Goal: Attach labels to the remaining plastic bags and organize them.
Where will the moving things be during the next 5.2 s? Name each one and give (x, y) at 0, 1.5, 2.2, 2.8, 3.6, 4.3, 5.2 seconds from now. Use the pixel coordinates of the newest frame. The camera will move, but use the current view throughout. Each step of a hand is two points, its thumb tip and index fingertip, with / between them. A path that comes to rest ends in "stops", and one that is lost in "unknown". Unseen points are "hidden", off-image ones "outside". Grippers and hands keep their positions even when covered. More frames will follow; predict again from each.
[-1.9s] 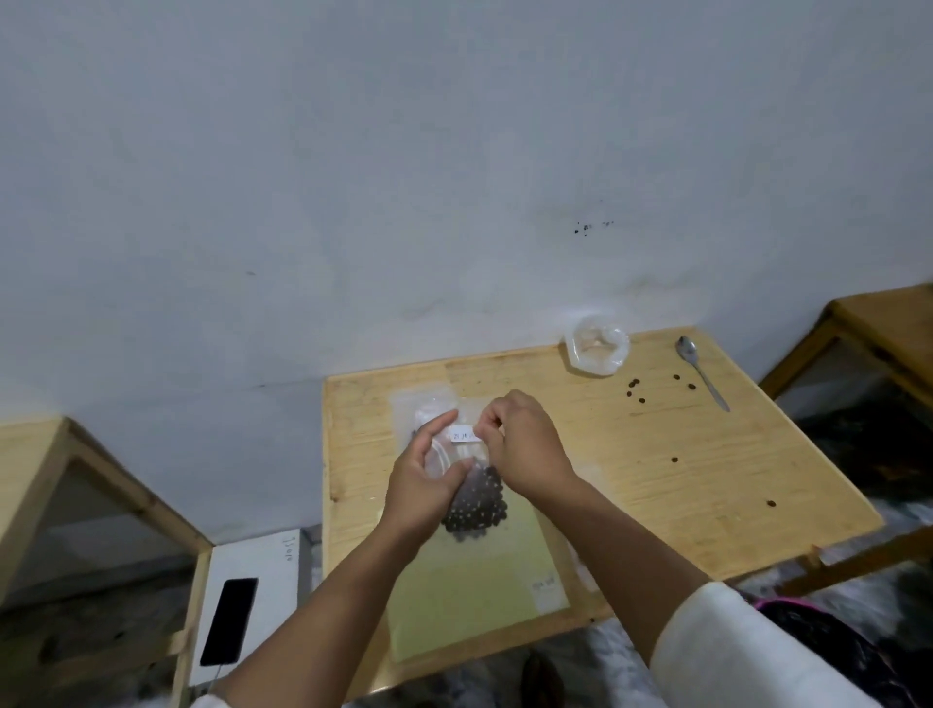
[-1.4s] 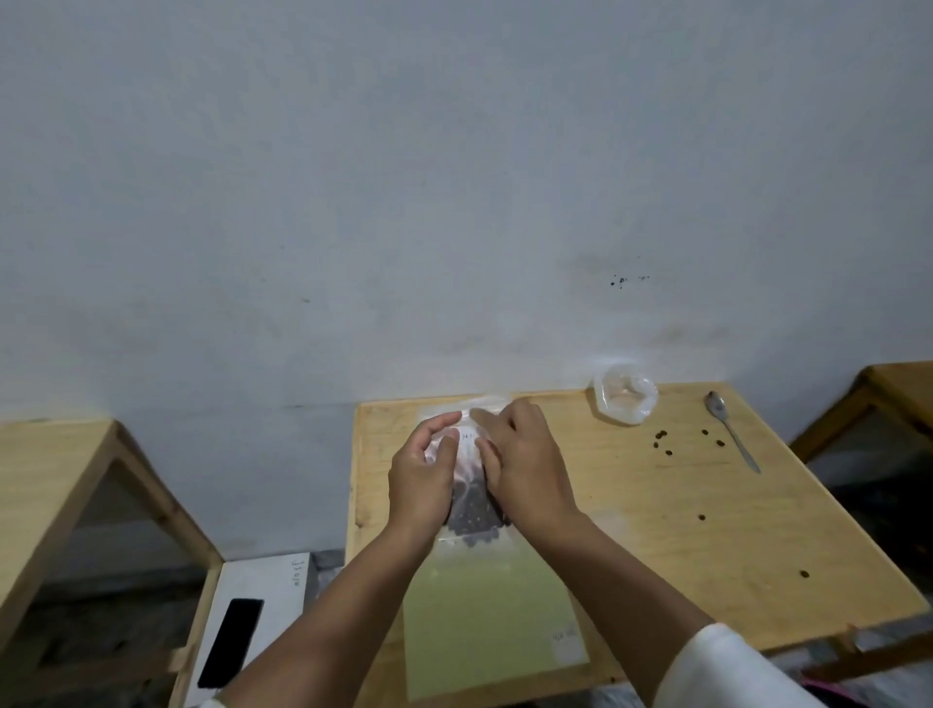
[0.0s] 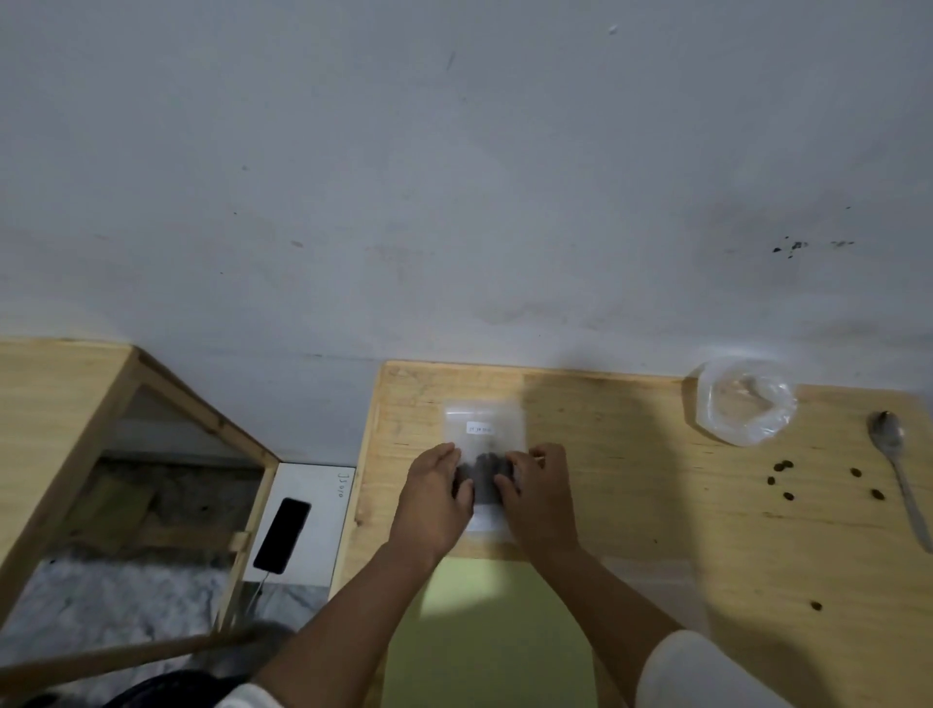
clear zip bag of coffee beans: (659, 601) (665, 651) (606, 636) (502, 634) (506, 591) (477, 520) (477, 464)
small white label: outside outside outside outside (515, 521) (481, 464) (472, 424)
left hand: (466, 471)/(455, 439) (661, 648)/(660, 600) (611, 628)/(633, 598) (495, 619)/(510, 586) (498, 540)/(518, 514) (454, 456)/(471, 444) (458, 472)/(451, 444)
right hand: (508, 478)/(508, 463) (681, 650)/(699, 616) (649, 638)/(653, 615) outside (537, 528)/(537, 535) (502, 507)/(507, 461) (498, 481)/(503, 456)

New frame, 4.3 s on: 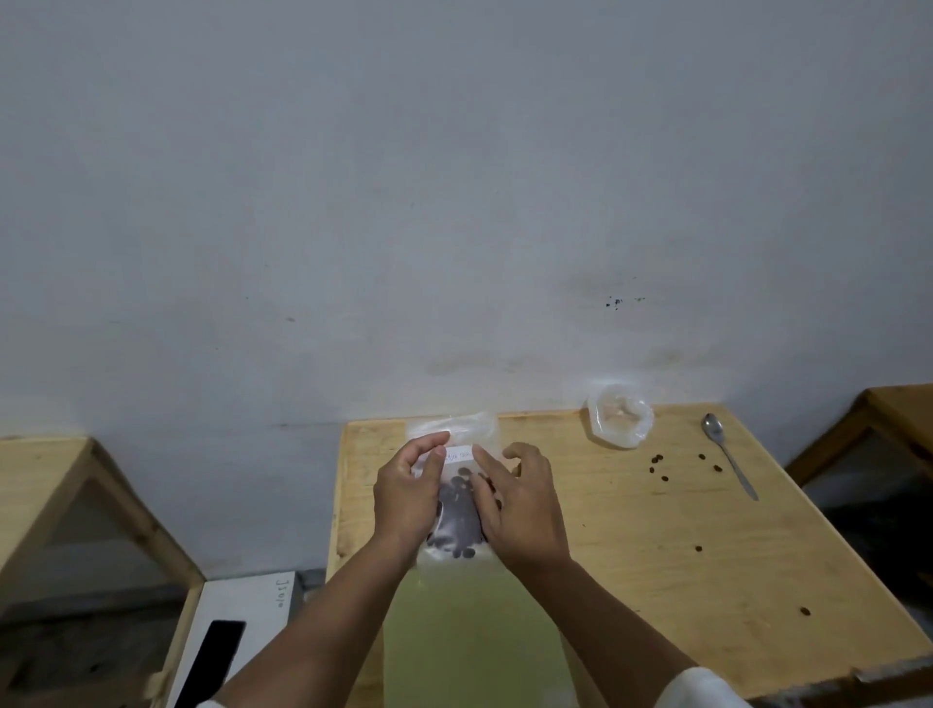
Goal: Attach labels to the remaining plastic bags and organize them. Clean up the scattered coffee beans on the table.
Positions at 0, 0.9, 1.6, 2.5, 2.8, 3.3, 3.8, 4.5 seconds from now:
clear zip bag of coffee beans: (459, 499) (443, 488) stops
small white label: (458, 454) (435, 458) stops
left hand: (440, 446)/(451, 434) (431, 492)/(421, 475) (477, 539)/(476, 513) (685, 582)/(654, 552) (691, 581)/(650, 550) (642, 509)/(615, 479) (639, 500)/(612, 472) (645, 498)/(612, 472)
right hand: (479, 472)/(476, 446) (463, 497)/(464, 479) (509, 534)/(510, 519) (806, 618)/(800, 610) (789, 608)/(782, 602) (702, 549)/(694, 535) (705, 512)/(700, 515) (669, 481)/(666, 480)

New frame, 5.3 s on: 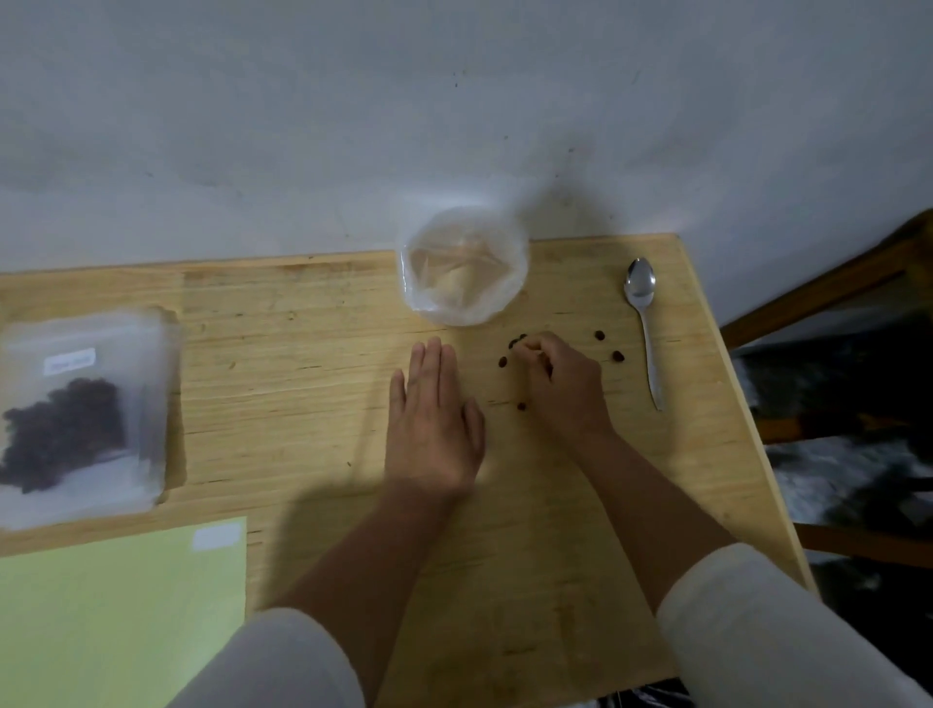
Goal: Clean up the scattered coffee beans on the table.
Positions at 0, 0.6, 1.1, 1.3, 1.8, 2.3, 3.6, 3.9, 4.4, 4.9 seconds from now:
coffee bean: (522, 406) (522, 406) (522, 406) (522, 406) (497, 414) (497, 406) hidden hidden hidden hidden
left hand: (470, 395)/(444, 342) (469, 402)/(440, 351) (456, 404)/(426, 356) (454, 408)/(422, 358) (444, 405)/(421, 361) (442, 406)/(421, 362) (493, 385)/(455, 337) (491, 379)/(456, 334) stops
right hand: (522, 343)/(516, 348) (502, 361)/(508, 364) (519, 373)/(516, 368) (509, 361)/(515, 363) (472, 410)/(467, 393) (474, 408)/(479, 400) (556, 330)/(533, 331) (525, 333)/(518, 320) (543, 307)/(527, 315) (513, 338)/(514, 339)

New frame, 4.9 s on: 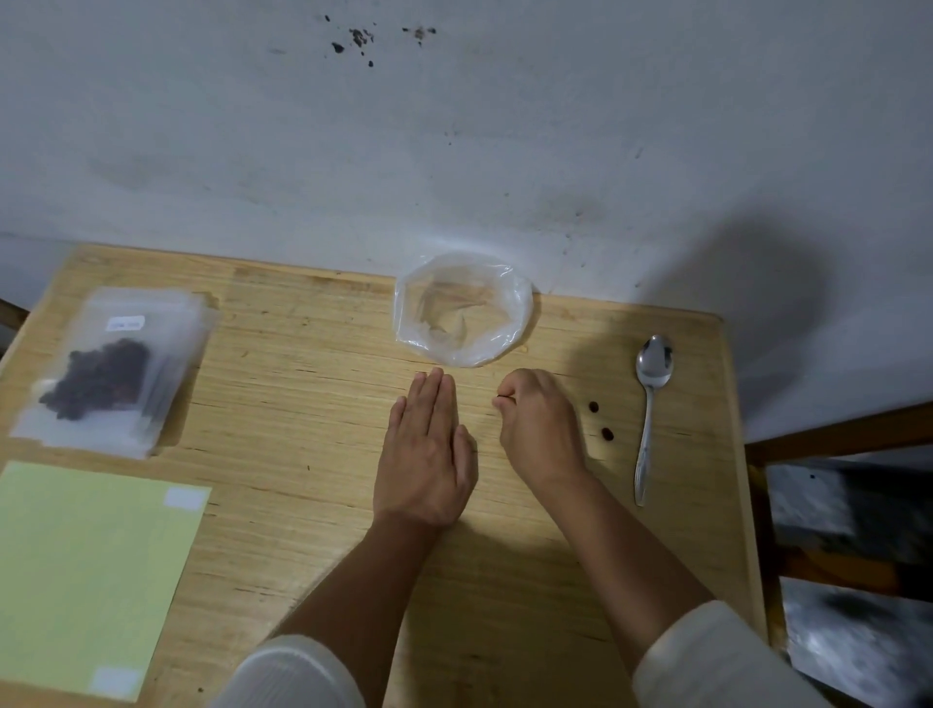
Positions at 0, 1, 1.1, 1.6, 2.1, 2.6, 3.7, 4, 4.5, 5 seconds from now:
left hand: (460, 426)/(445, 375) (559, 435)/(550, 382) (560, 435)/(551, 383) (556, 433)/(549, 385) (555, 433)/(549, 381) (560, 439)/(551, 383) outside outside (669, 637)/(650, 540) (369, 426)/(380, 384)
right hand: (498, 392)/(500, 394) (609, 434)/(612, 432) (608, 429)/(612, 428) (650, 400)/(650, 404) (586, 413)/(591, 415) (619, 445)/(616, 442) outside outside outside/(779, 661) (469, 425)/(496, 389)

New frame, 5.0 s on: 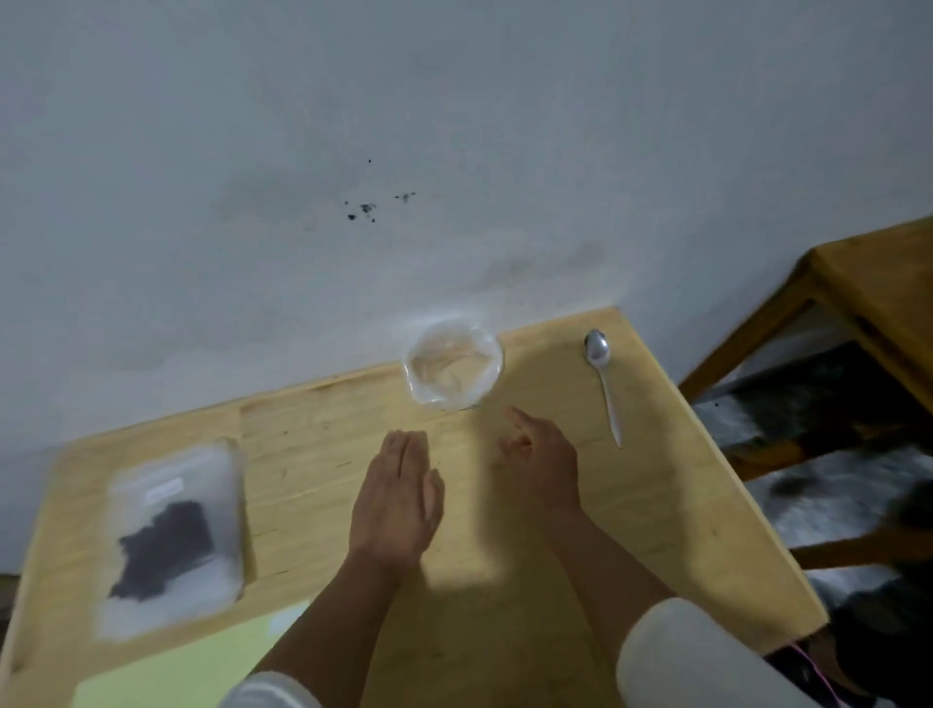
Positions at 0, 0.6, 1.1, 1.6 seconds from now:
open plastic bag with rolled rim: (452, 363) (455, 367) (622, 401) outside
left hand: (432, 470)/(417, 442) (424, 462)/(413, 424) (566, 513)/(557, 473) (739, 643)/(711, 587)
right hand: (502, 439)/(507, 405) (469, 406)/(471, 398) (630, 460)/(630, 454) outside

